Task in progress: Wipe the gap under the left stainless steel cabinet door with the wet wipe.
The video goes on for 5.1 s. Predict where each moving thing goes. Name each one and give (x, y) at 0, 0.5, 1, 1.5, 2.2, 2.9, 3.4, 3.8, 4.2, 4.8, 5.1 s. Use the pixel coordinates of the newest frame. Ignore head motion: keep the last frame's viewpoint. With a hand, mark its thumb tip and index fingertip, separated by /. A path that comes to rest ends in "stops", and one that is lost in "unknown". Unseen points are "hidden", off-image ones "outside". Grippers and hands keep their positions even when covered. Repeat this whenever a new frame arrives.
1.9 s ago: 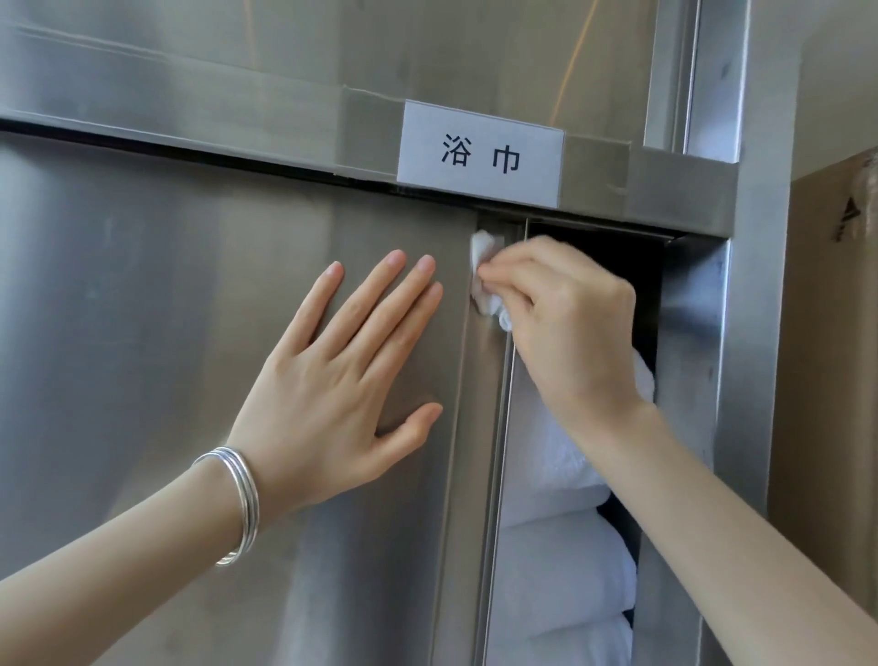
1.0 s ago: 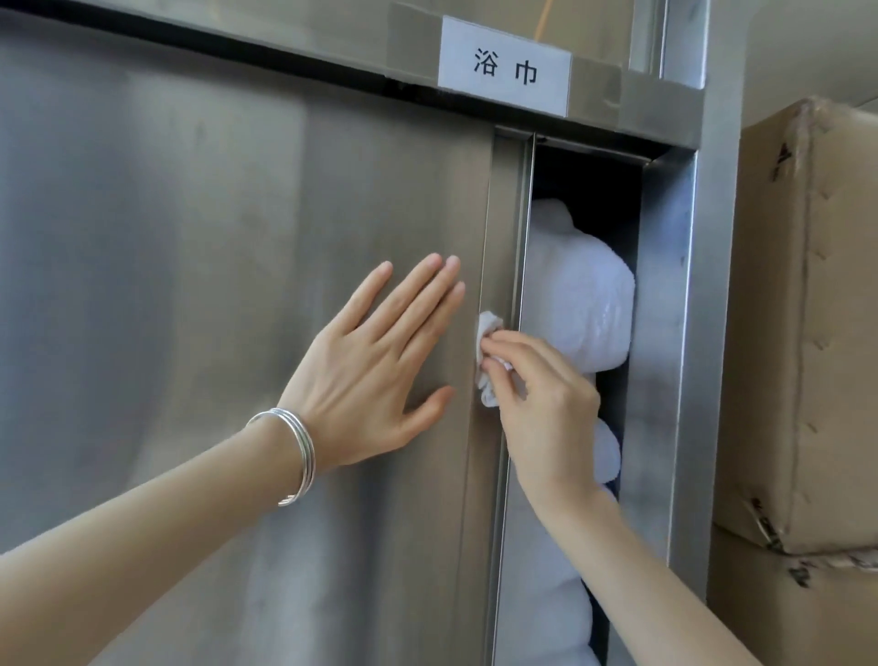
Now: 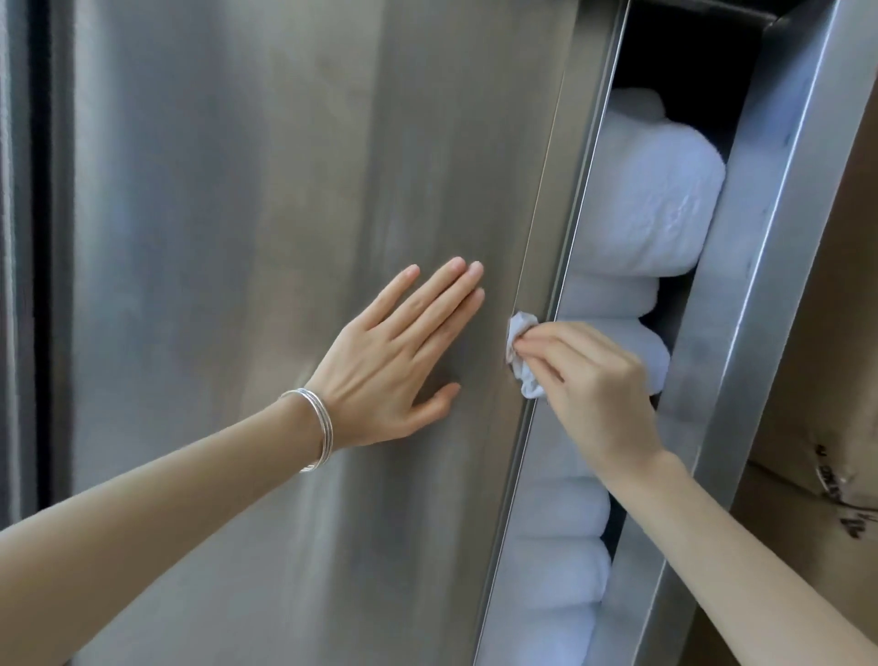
white wet wipe: (523, 353) (501, 417) (483, 495) (498, 461) (471, 568) (455, 624) outside outside outside outside outside
large sliding steel cabinet door: (295, 364) (295, 364) (295, 364) (295, 364) (295, 364) (295, 364) (295, 364) (295, 364) (295, 364) (316, 389) (351, 404)
left hand: (452, 371)/(471, 278) (423, 505)/(438, 432) (423, 503)/(434, 431) (424, 507)/(438, 431) (423, 511)/(437, 432) (406, 611)/(432, 541) (409, 618)/(433, 544) (407, 619)/(432, 546) (411, 620)/(432, 546) (450, 622)/(465, 548) (494, 639)/(520, 560)
right hand: (540, 339)/(528, 345) (517, 415)/(504, 415) (494, 484)/(485, 482) (519, 455)/(504, 452) (483, 554)/(474, 552) (458, 624)/(457, 612) outside outside outside outside outside

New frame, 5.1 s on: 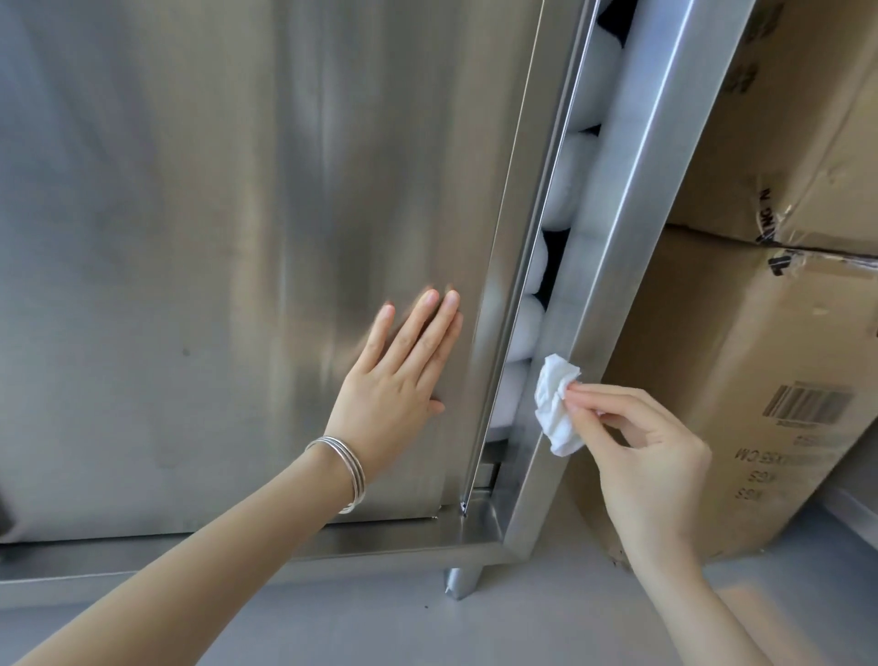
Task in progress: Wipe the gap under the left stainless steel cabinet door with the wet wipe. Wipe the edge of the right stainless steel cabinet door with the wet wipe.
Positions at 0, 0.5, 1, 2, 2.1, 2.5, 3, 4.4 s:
white wet wipe: (557, 402) (566, 397) (785, 193) hidden hidden hidden hidden hidden
large sliding steel cabinet door: (254, 178) (311, 201) outside hidden hidden hidden hidden hidden
left hand: (433, 394)/(452, 303) (463, 400)/(485, 303) (608, 210)/(589, 198) unknown
right hand: (572, 404)/(569, 395) (582, 396)/(577, 385) (797, 211)/(825, 162) unknown

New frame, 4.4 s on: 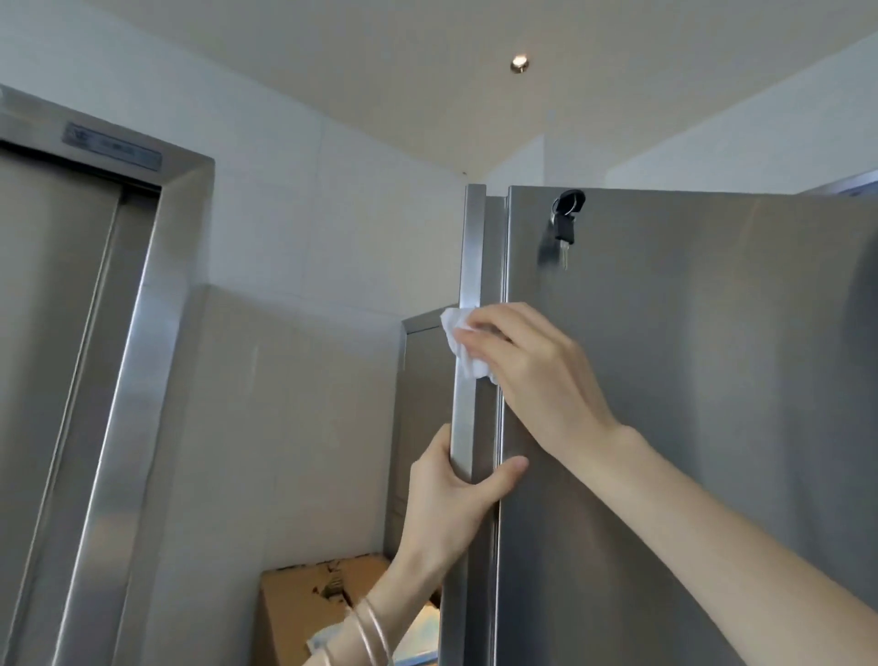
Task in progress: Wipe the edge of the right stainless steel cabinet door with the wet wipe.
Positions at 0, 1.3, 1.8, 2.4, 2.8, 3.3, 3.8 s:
white wet wipe: (466, 342) (497, 237) (490, 371) (476, 364) (473, 398) (481, 430) (470, 494)
hinged steel bath-towel cabinet door with key: (700, 467) (723, 464) (723, 474) (731, 484) (725, 474) (736, 489) (725, 457)
left hand: (527, 461)/(493, 446) (532, 467)/(490, 463) (528, 458)/(471, 468) (517, 521)/(478, 536) (517, 519)/(467, 543) (488, 316)/(491, 357) (493, 317)/(496, 341)
right hand: (470, 343)/(455, 338) (528, 245)/(497, 241) (516, 381)/(507, 390) (494, 349)/(484, 348) (498, 378)/(473, 389) (510, 419)/(488, 406) (492, 478)/(476, 473)

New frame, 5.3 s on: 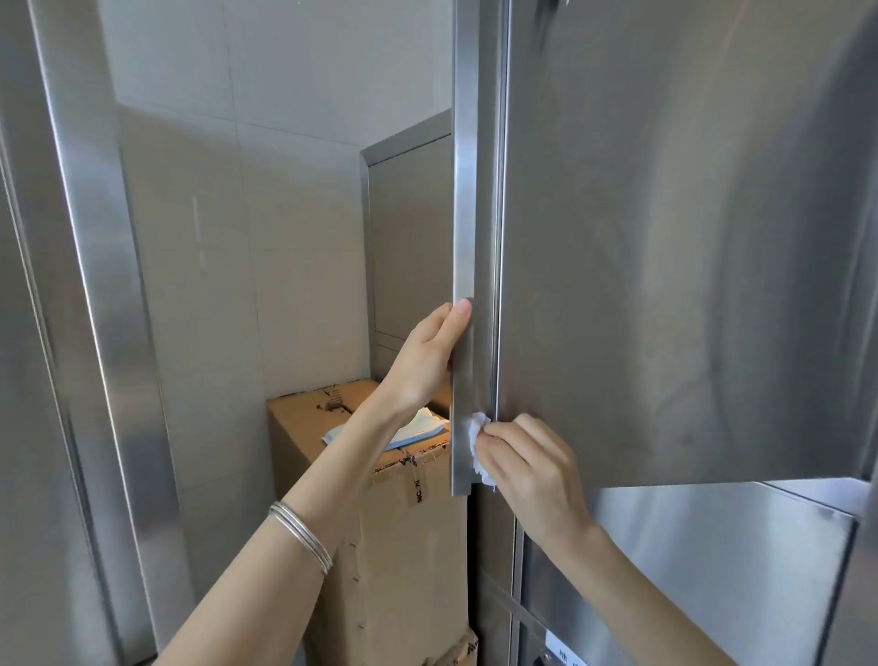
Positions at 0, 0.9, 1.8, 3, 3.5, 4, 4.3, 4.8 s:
white wet wipe: (480, 446) (464, 475) (497, 405) (588, 367) (589, 453) (565, 478) (527, 513) (456, 545)
hinged steel bath-towel cabinet door with key: (679, 206) (637, 218) (599, 237) (655, 287) stops
hinged steel face-towel cabinet door with keys: (679, 590) (679, 590) (679, 590) (679, 590) (679, 590) (672, 599) (659, 608) (651, 643)
left hand: (467, 297)/(487, 325) (465, 297)/(478, 329) (486, 288)/(500, 308) (522, 400)/(516, 378) (533, 456)/(519, 441) (516, 472)/(508, 456) (483, 516)/(476, 500) (481, 629)/(465, 635)
right hand: (498, 416)/(499, 454) (482, 439)/(472, 444) (503, 396)/(498, 398) (594, 369)/(589, 366) (590, 457)/(589, 455) (569, 485)/(564, 479) (534, 517)/(529, 512) (469, 548)/(462, 539)

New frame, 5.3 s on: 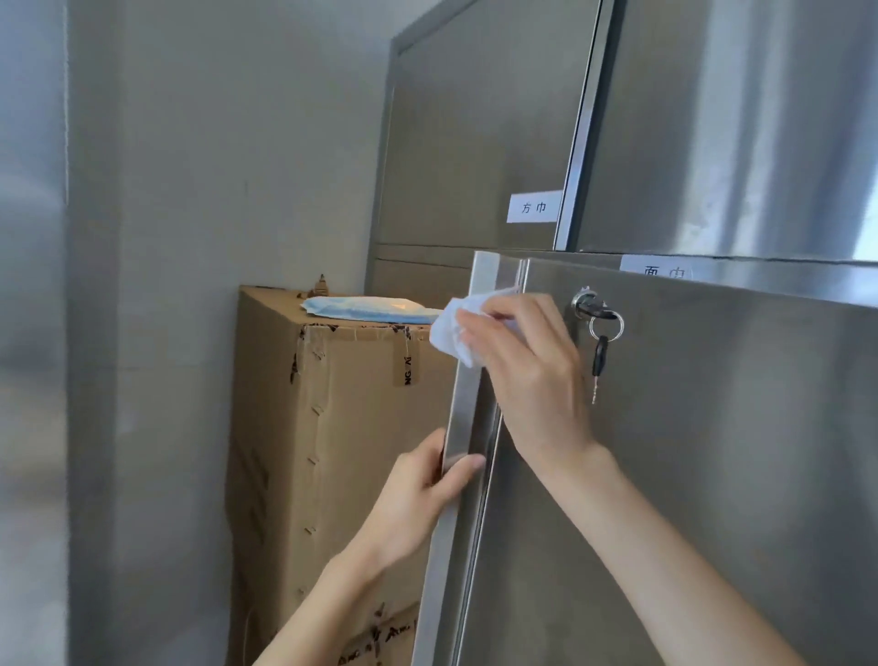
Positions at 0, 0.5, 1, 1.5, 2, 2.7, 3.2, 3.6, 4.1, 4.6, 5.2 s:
white wet wipe: (464, 327) (456, 349) (492, 280) (515, 309) (495, 512) (475, 627) (489, 648) outside outside outside outside
hinged steel face-towel cabinet door with keys: (679, 508) outside outside outside outside outside outside outside outside outside outside
left hand: (483, 448)/(460, 450) (469, 470)/(471, 469) (478, 521)/(475, 510) (474, 606)/(444, 585) outside/(463, 664) outside (503, 502)/(486, 519) (506, 520)/(485, 538) (489, 625)/(516, 639) (458, 614)/(493, 646) outside/(448, 648)
right hand: (483, 330)/(476, 327) (470, 342)/(463, 341) (515, 272)/(500, 264) (577, 325)/(544, 312) (491, 520)/(484, 499) (488, 624)/(477, 631) (518, 645)/(497, 653) outside outside (517, 654)/outside outside

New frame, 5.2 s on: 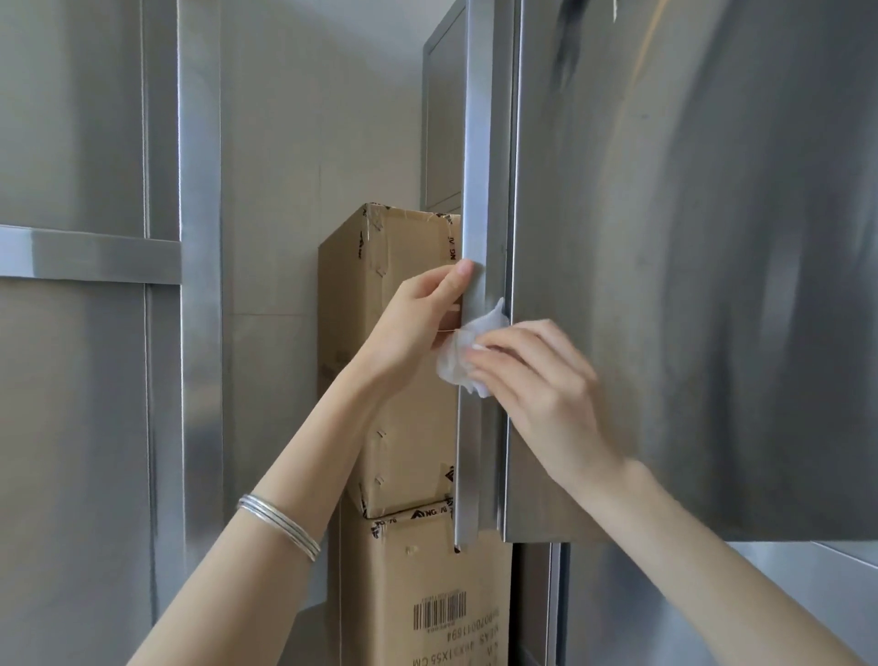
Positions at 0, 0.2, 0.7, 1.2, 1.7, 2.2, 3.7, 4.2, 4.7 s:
white wet wipe: (469, 353) (454, 483) (463, 493) (555, 376) (601, 385) (621, 382) (562, 446) (496, 527) (466, 524)
hinged steel face-towel cabinet door with keys: (693, 240) (691, 244) (687, 242) (682, 269) (699, 281) (707, 294) (663, 304) stops
hinged steel floor-towel cabinet door with keys: (652, 618) (652, 618) (652, 618) (652, 618) (652, 618) (652, 618) (564, 488) (542, 625) outside
left hand: (470, 260)/(478, 303) (465, 267)/(481, 297) (465, 267)/(468, 306) (467, 298)/(471, 322) (549, 371)/(511, 347) (576, 379)/(550, 357) (530, 490)/(521, 463) (487, 566)/(479, 538) (474, 628)/(479, 615)
right hand: (500, 341)/(489, 346) (475, 473)/(470, 480) (485, 489)/(478, 496) (574, 369)/(570, 369) (613, 376)/(607, 373) (637, 373)/(629, 371) (573, 437)/(565, 436) (511, 512)/(502, 512) (479, 534)/(464, 522)

